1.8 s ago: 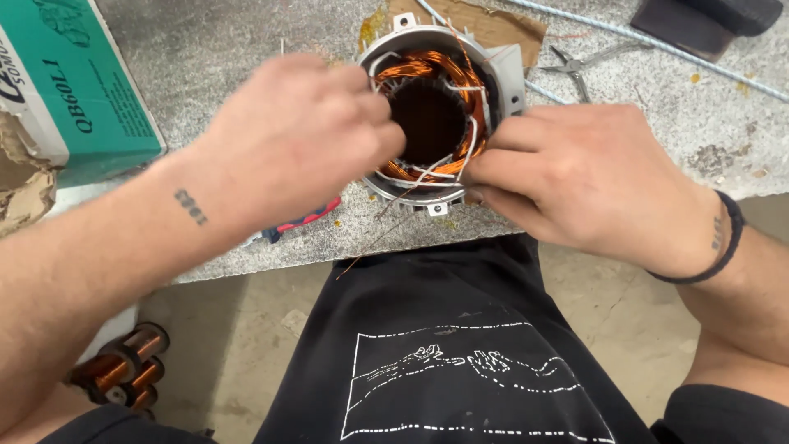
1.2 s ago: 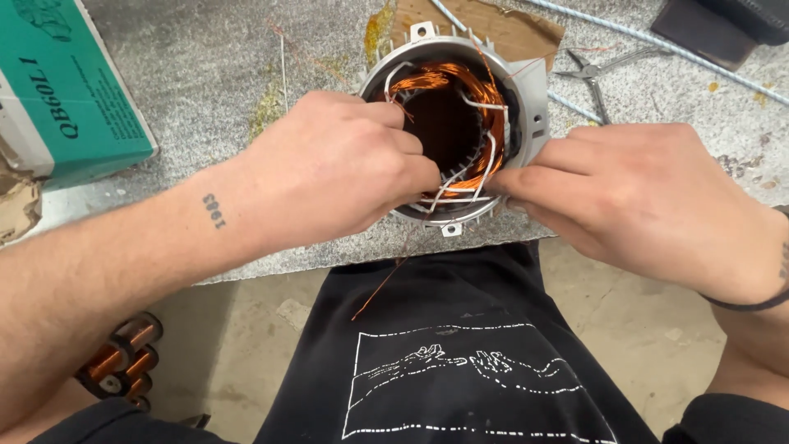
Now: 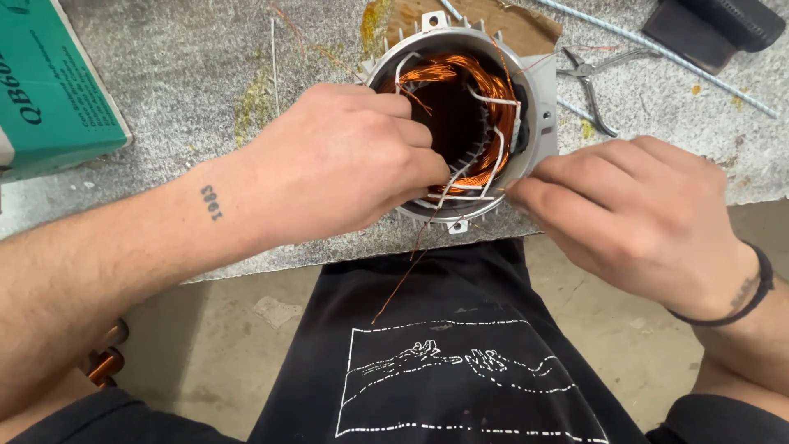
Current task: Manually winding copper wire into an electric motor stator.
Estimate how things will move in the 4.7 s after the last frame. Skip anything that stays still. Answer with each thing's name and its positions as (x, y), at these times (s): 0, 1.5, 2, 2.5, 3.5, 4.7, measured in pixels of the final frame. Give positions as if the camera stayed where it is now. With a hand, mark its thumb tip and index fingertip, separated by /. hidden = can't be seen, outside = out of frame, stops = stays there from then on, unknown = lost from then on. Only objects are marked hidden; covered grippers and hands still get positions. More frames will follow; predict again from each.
long white sleeved lead wire: (459, 197) (473, 190) (469, 189) (463, 193) (466, 204) (463, 221)
left hand: (409, 194)/(422, 178) (389, 160)/(382, 147) (390, 156)/(381, 140) (400, 167)/(378, 147) (394, 235)/(375, 219) (421, 218)/(427, 202)
right hand: (526, 195)/(530, 189) (528, 220)/(517, 197) (544, 247)/(511, 216) (557, 244)/(502, 218) (530, 234)/(501, 197) (508, 226)/(517, 217)

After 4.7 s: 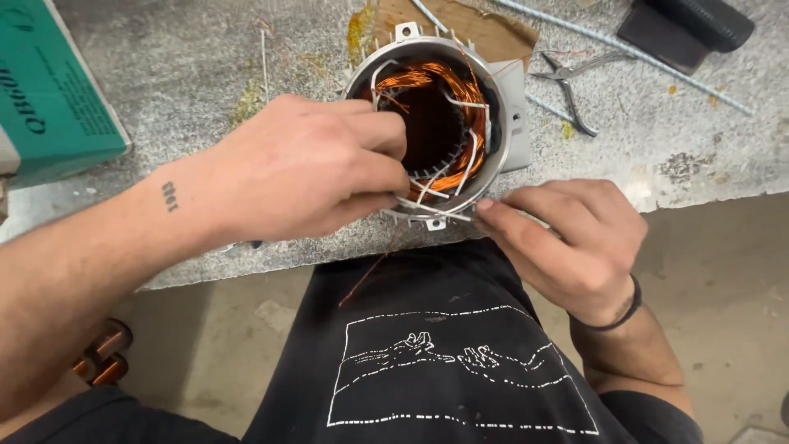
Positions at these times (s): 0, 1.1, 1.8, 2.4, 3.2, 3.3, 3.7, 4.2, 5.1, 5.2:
red and blue cutting pliers: (247, 220) (247, 220) (247, 220) (247, 220) (247, 220) (247, 220) (323, 288) (525, 278) (508, 268) (506, 269)
long white sleeved lead wire: (432, 210) (431, 220) (445, 240) (459, 253) (462, 215) (463, 213) (465, 232) (504, 245) (507, 252) (505, 252)
left hand: (386, 207)/(393, 190) (384, 201)/(397, 192) (388, 187)/(395, 178) (388, 187)/(397, 177) (378, 179)/(389, 163) (368, 177)/(380, 163) (375, 197)/(393, 184) (498, 315)/(527, 307) (538, 278)/(565, 273) (536, 280)/(562, 274)
right hand: (481, 217)/(488, 206) (432, 228)/(449, 212) (452, 253)/(467, 251) (490, 290)/(509, 290) (345, 288)/(331, 273) (281, 266)/(238, 233) (335, 306)/(330, 267) (503, 272)/(530, 258) (499, 260)/(543, 240) (498, 262)/(542, 240)

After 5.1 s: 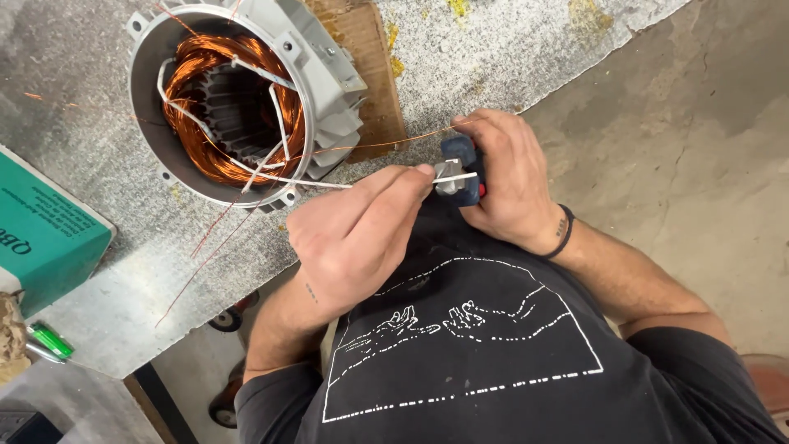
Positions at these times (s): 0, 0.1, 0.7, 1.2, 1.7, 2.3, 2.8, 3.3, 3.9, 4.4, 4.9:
red and blue cutting pliers: (460, 171) (458, 174) (452, 172) (452, 175) (508, 76) (424, 83) stops
long white sleeved lead wire: (330, 185) (329, 187) (325, 189) (326, 193) (298, 196) (319, 211) (243, 202) (234, 196) (237, 185) (253, 179) (284, 183)
left hand: (419, 183)/(420, 165) (421, 187)/(419, 168) (417, 192)/(412, 173) (413, 197)/(414, 180) (407, 205)/(401, 193) (173, 262)/(179, 268) (138, 192)/(138, 176) (142, 165)/(139, 163) (151, 154)/(152, 153) (175, 164)/(171, 148) (185, 158)/(168, 146)
right hand: (451, 168)/(463, 118) (451, 170)/(462, 118) (441, 164)/(454, 119) (434, 164)/(451, 133) (505, 92)/(523, 50) (508, 152)/(505, 141) (324, 206)/(310, 192) (310, 197)/(300, 191) (289, 193)/(273, 188) (285, 182)/(280, 179) (356, 211)/(336, 172)

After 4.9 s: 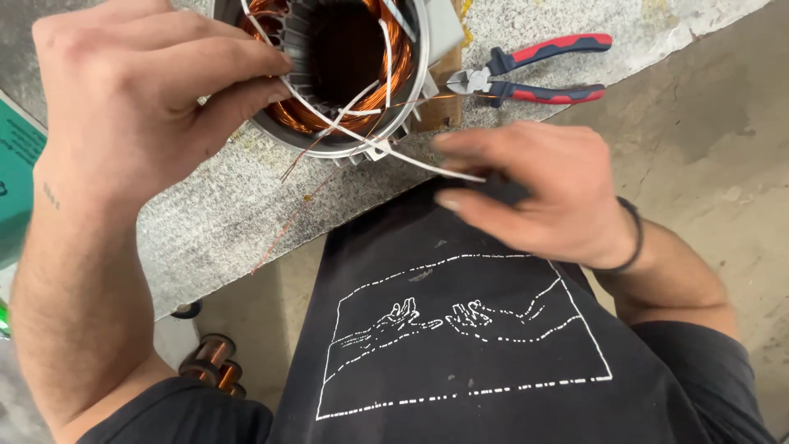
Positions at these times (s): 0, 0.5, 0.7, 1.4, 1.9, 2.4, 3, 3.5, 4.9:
long white sleeved lead wire: (376, 146) (362, 148) (362, 152) (353, 164) (351, 152) (343, 148) (365, 162) (380, 164) (372, 170)
left hand: (269, 86)/(262, 66) (252, 78)/(261, 53) (260, 81)/(264, 59) (254, 81)/(252, 81) (249, 77)/(259, 74) (241, 70)/(241, 75) (261, 122)/(261, 88) (262, 100)/(263, 93) (279, 106)/(276, 90)
right hand: (451, 194)/(449, 148) (431, 187)/(438, 153) (400, 180)/(411, 145) (384, 180)/(380, 170) (391, 169)/(378, 155) (377, 161)/(364, 152) (399, 180)/(414, 168) (406, 181)/(419, 176) (399, 192)/(408, 185)

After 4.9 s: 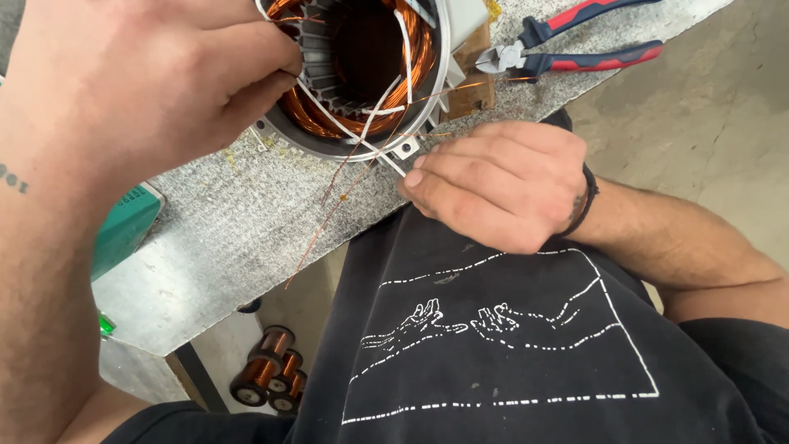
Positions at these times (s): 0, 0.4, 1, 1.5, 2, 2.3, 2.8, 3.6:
long white sleeved lead wire: (377, 153) (388, 155) (392, 148) (413, 151) (402, 155) (397, 150) (407, 149) (372, 170)
left hand: (273, 84)/(266, 66) (277, 74)/(265, 65) (298, 92)/(260, 67) (277, 77)/(274, 64) (303, 71)/(289, 61) (299, 73)/(288, 56) (295, 88)/(326, 61) (267, 123)/(270, 91)
right hand: (408, 178)/(417, 169) (409, 173)/(412, 161) (408, 159)/(421, 161) (421, 151)/(436, 143) (417, 152)/(423, 146) (403, 137)/(412, 128) (426, 173)/(419, 112) (311, 33)/(239, 18)

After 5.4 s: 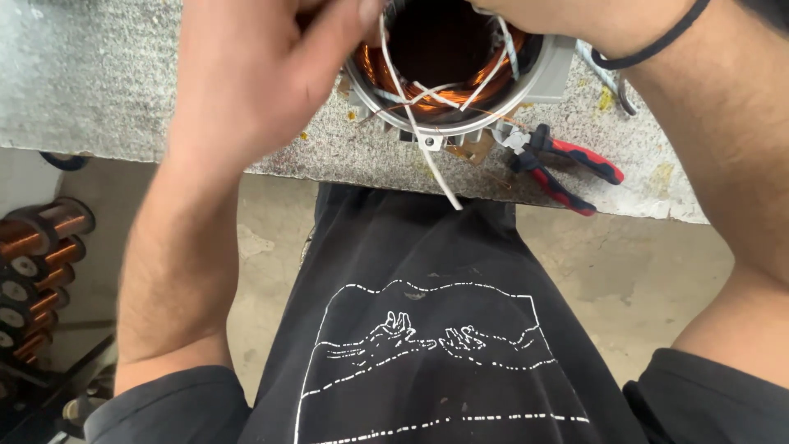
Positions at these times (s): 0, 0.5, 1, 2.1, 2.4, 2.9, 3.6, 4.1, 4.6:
long white sleeved lead wire: (413, 123) (422, 96) hidden (362, 11) outside (331, 18) (415, 58) (429, 31) (427, 15)
left hand: (358, 12)/(357, 12) (319, 15)/(339, 3) outside outside outside outside outside outside outside

